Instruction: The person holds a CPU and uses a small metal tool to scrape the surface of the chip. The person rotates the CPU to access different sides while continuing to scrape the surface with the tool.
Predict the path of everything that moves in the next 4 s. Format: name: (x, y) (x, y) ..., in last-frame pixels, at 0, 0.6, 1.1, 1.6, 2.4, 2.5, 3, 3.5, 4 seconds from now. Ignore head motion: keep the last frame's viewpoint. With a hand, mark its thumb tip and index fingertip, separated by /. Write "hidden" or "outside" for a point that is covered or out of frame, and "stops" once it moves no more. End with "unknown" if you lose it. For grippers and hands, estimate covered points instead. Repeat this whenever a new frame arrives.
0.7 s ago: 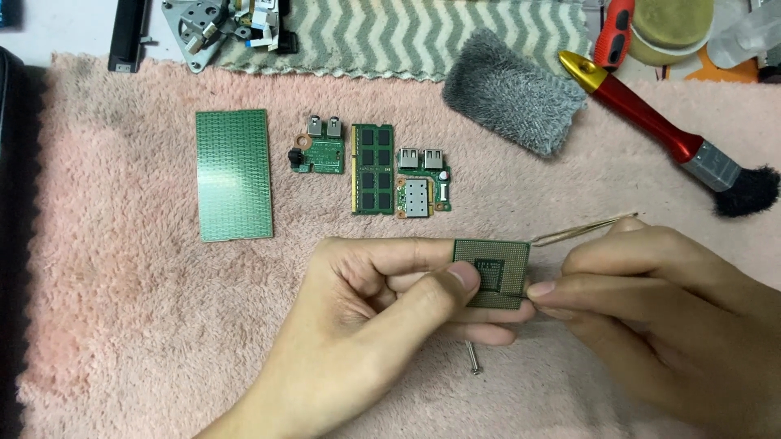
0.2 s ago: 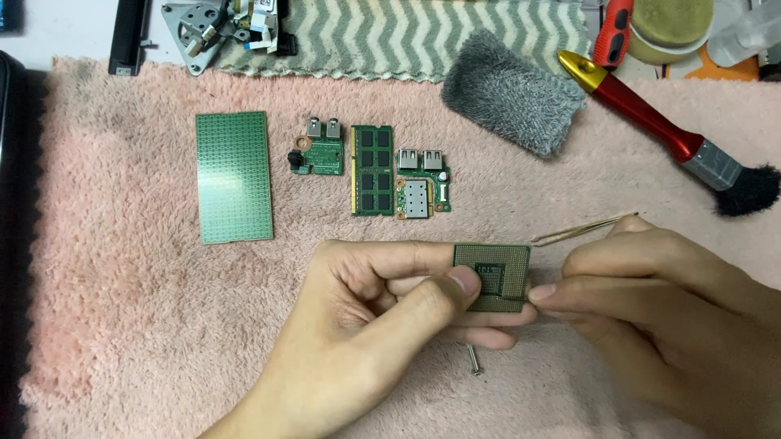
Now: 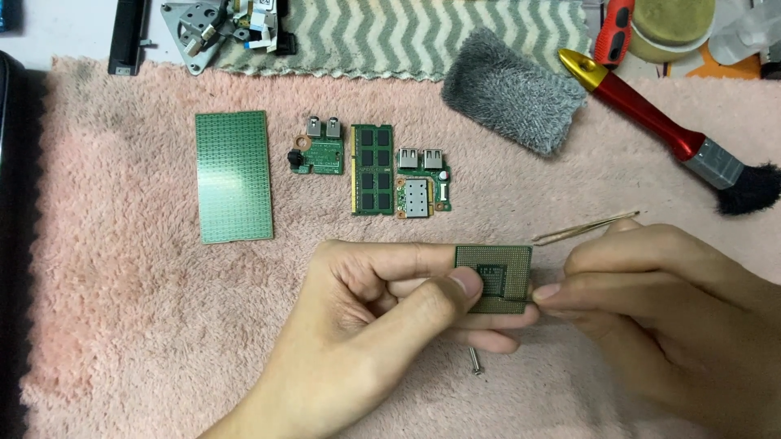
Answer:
square green CPU chip: (493, 279) (495, 282) (497, 283) (497, 285) (502, 287) stops
left hand: (480, 279)/(516, 291) (483, 280)/(523, 289) (484, 283)/(525, 281) (483, 283)/(524, 289) (485, 288)/(527, 284) (488, 288)/(529, 286) (490, 287)/(533, 302) stops
right hand: (562, 309)/(544, 290) (559, 313)/(543, 291) (568, 310)/(547, 294) (562, 310)/(548, 295) (555, 319)/(560, 294) (555, 320)/(551, 308) (555, 322)/(550, 295) (557, 324)/(555, 310) (561, 313)/(549, 298)

